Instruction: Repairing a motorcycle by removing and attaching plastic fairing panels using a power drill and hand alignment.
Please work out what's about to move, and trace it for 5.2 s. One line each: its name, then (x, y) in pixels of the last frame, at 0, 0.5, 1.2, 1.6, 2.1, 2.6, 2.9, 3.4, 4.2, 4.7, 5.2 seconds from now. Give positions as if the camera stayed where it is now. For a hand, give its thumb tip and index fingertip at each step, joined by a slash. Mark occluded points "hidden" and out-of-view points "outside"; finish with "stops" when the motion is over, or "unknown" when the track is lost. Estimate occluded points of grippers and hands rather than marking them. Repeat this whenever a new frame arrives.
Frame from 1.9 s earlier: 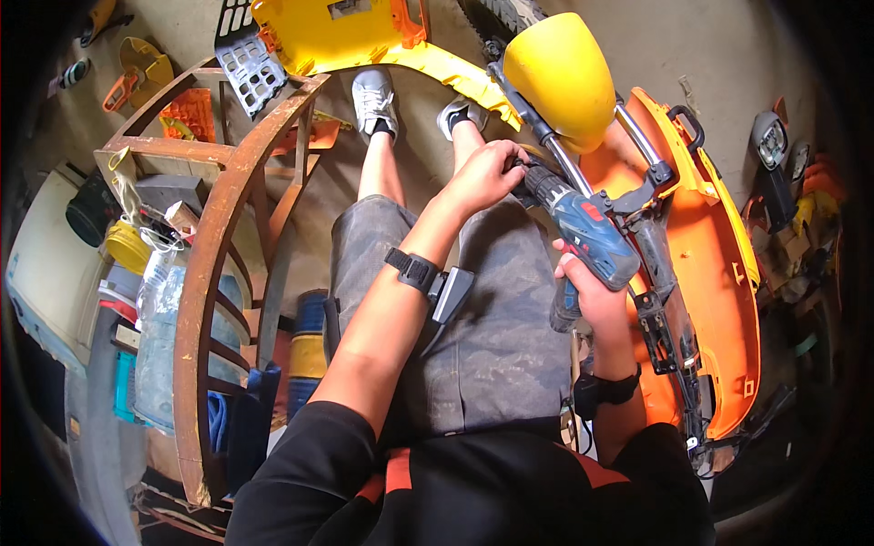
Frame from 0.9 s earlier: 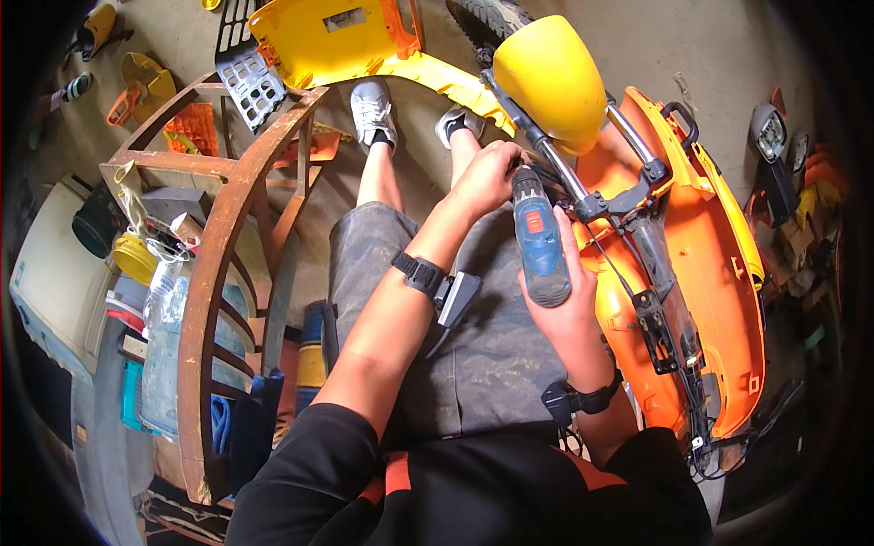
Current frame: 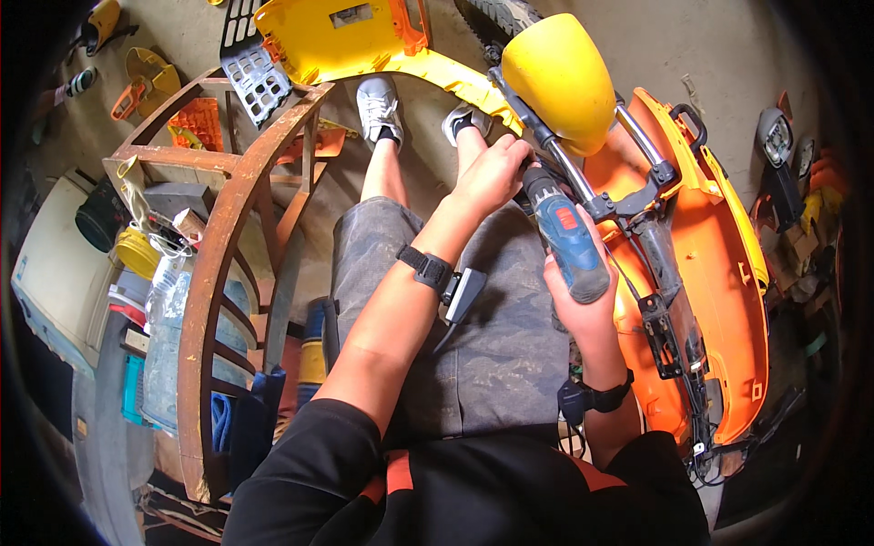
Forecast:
blue cordless drill: (567, 238) (582, 256) (582, 273) (578, 272) (569, 268) (567, 259) (556, 273) (570, 320) (566, 468) (539, 378) (444, 383)
large yellow fairing panel: (350, 35) (350, 35) (350, 35) (350, 35) (350, 35) (350, 35) (350, 35) (336, 26) outside hidden hidden
left hand: (520, 172)/(529, 157) (528, 166)/(518, 161) (518, 148)/(515, 140) (420, 109)/(428, 109) (462, 86)/(449, 114) (486, 104)/(476, 133) (489, 106)/(484, 126) (425, 102)/(415, 123) (249, 18)/(214, 71) unknown
right hand: (550, 264)/(581, 210) (567, 282)/(597, 228) (565, 292)/(572, 270) (563, 293)/(571, 270) (551, 290)/(572, 249) (548, 283)/(569, 246) (536, 300)/(555, 264) (547, 343)/(575, 307) (539, 472)/(588, 464) (518, 391)/(526, 375) (449, 379)/(447, 373)

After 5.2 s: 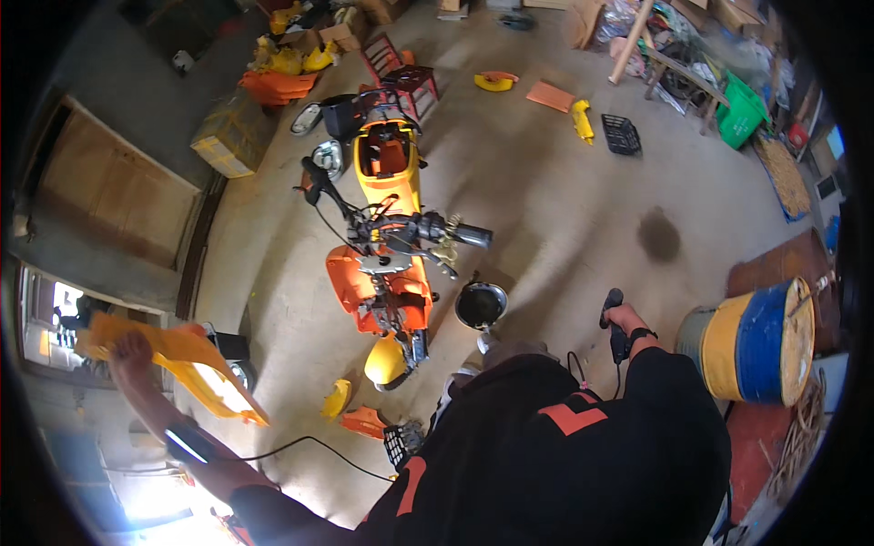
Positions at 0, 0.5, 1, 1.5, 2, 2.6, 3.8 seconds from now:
blue cordless drill: (613, 311) (621, 363) (657, 369) (643, 407) (646, 391) (650, 370) (592, 176)
large yellow fairing panel: (198, 371) (200, 101) (527, 93) (640, 215) (695, 256) (691, 309) (677, 306)
left hand: (108, 363)/(111, 372) (133, 0)/(124, 19) outside/(488, 3) (672, 177)/(670, 175) (717, 256)/(712, 256) (715, 316)/(713, 314) (714, 268)/(713, 265)
right hand: (599, 314)/(601, 314) (616, 369)/(614, 373) (649, 374)/(646, 376) (637, 403)/(632, 404) (615, 386)/(609, 381) (653, 361)/(646, 361) (602, 172)/(596, 171)

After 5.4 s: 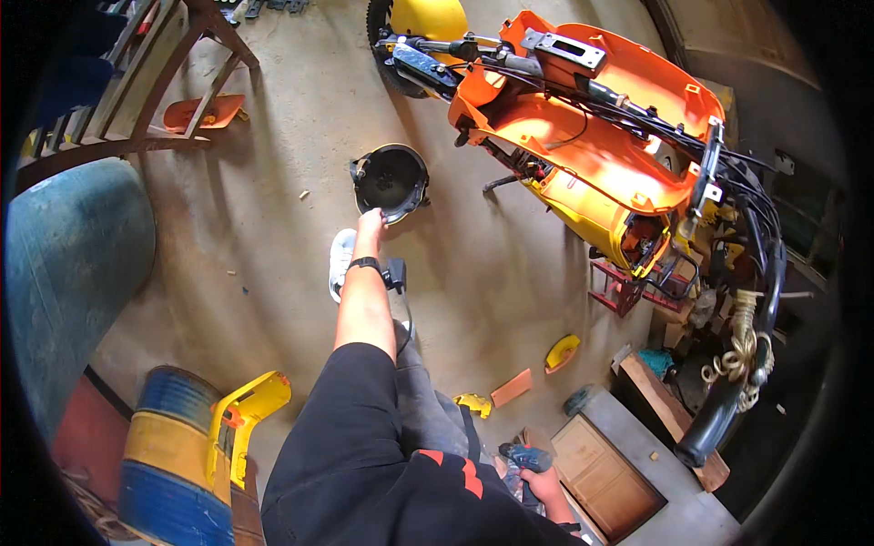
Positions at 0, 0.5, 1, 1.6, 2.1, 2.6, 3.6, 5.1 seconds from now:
blue cordless drill: (527, 459) (548, 435) (550, 423) (531, 399) (535, 398) (539, 398) hidden (642, 286)
scooter handlebar and front fork assembly: (751, 198) (751, 198) (751, 198) (758, 228) (753, 233) (732, 216) (740, 248) (740, 248)
left hand: (381, 209)/(386, 212) (360, 240)/(363, 236) (336, 249)/(342, 245) (699, 351)/(744, 270) (664, 352)/(695, 321) (641, 362)/(656, 320) (616, 357)/(648, 340) (389, 338)/(376, 328)
right hand: (525, 471)/(528, 455) (543, 450)/(542, 439) (542, 428)/(541, 429) (519, 410)/(515, 410) (528, 407)/(524, 407) (530, 417)/(526, 416) (507, 439)/(502, 437) (637, 305)/(653, 279)

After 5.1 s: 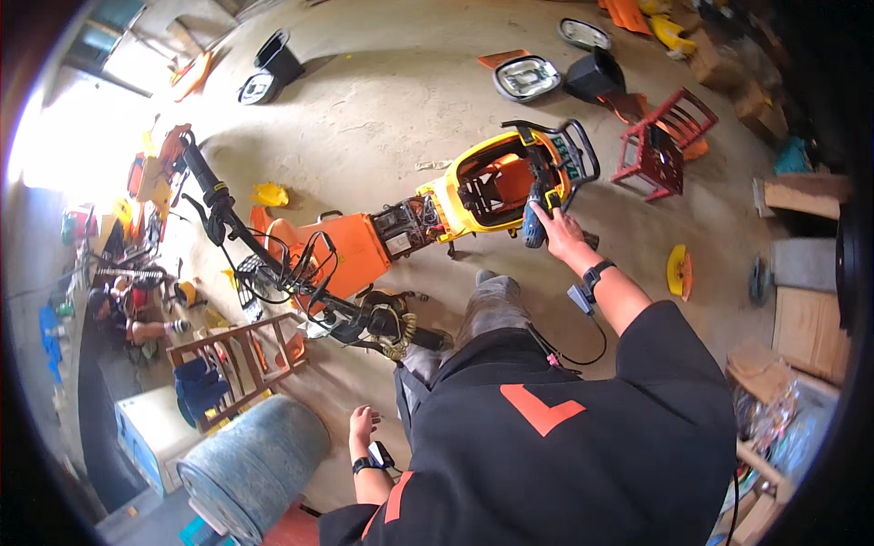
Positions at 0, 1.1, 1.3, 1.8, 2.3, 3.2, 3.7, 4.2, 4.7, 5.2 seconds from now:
blue cordless drill: (534, 221) (474, 201) (503, 189) (504, 189) (497, 189) stops
left hand: (369, 408)/(370, 406) (435, 453)/(436, 449) (429, 456)/(430, 453) (422, 467)/(424, 464) (436, 479)/(437, 476) (431, 476)/(432, 473) (429, 471)/(429, 468) (426, 468)/(427, 466) (399, 442)/(397, 433) (372, 431)/(378, 427)
right hand: (556, 235)/(534, 204) (496, 199)/(472, 182) (523, 187)/(507, 169) (523, 189)/(510, 171) (515, 191)/(504, 172) (516, 193)/(500, 176) (519, 199)/(498, 175) (521, 208)/(502, 171) (566, 236)/(556, 218) (492, 332)/(483, 314)

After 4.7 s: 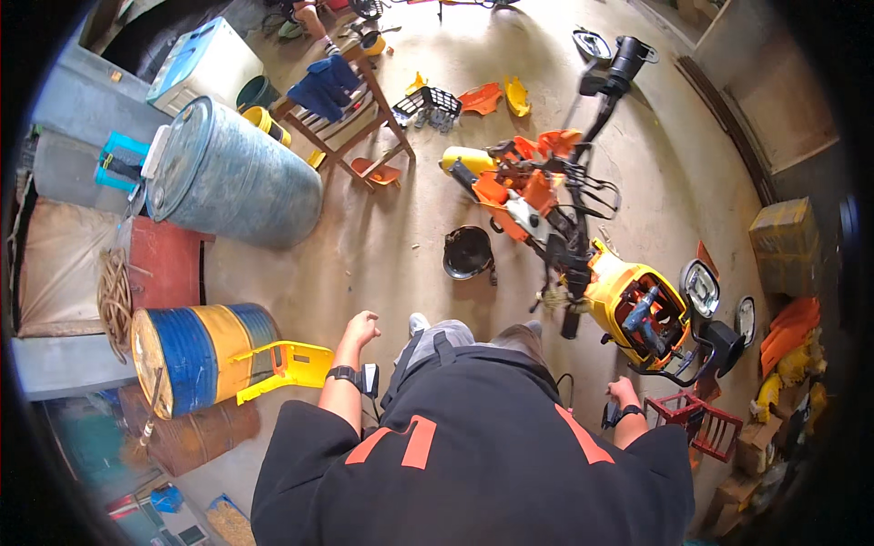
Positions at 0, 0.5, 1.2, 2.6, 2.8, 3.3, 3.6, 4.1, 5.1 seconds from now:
black controller box: (464, 179) (464, 179) (463, 178) (487, 18) outside (519, 128) (530, 151) (527, 158) (528, 147)
left hand: (370, 326)/(376, 319) (355, 290)/(360, 294) (461, 179)/(458, 182) (505, 4)/(518, 23) outside (534, 124)/(523, 120) (543, 159)/(528, 136) (542, 167)/(527, 147) (542, 167)/(525, 143)
right hand: (616, 382)/(625, 366) (534, 363)/(540, 346) (505, 420)/(508, 420) (499, 226)/(514, 233) (504, 171)/(529, 173) (550, 161)/(550, 166) (561, 168)/(563, 173) (567, 174)/(572, 182) (557, 179)/(567, 187)

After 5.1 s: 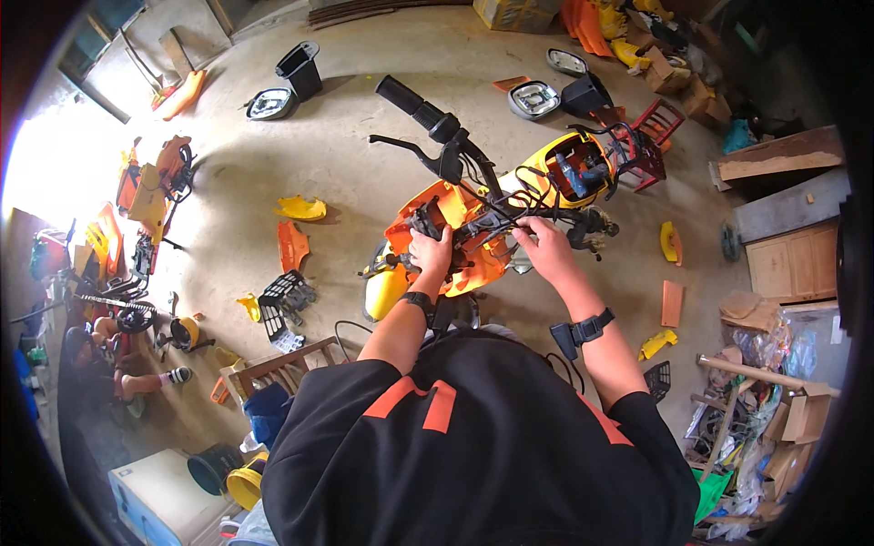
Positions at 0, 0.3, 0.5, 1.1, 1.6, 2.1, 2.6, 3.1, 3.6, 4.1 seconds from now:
left hand: (449, 226)/(410, 230) (416, 227)/(394, 231) (369, 261)/(369, 265) (436, 328)/(434, 320) (438, 294)/(439, 285) (436, 289)/(440, 284) (439, 290)/(437, 288) (443, 289)/(442, 281) (444, 288)/(444, 281) (437, 288)/(436, 286)
right hand: (518, 231)/(523, 224) (523, 247)/(531, 234) (524, 298)/(524, 302) (505, 319)/(506, 289) (458, 294)/(461, 269) (446, 288)/(448, 274) (446, 280)/(464, 260) (452, 274)/(466, 259) (452, 279)/(466, 261) (448, 276)/(468, 266)

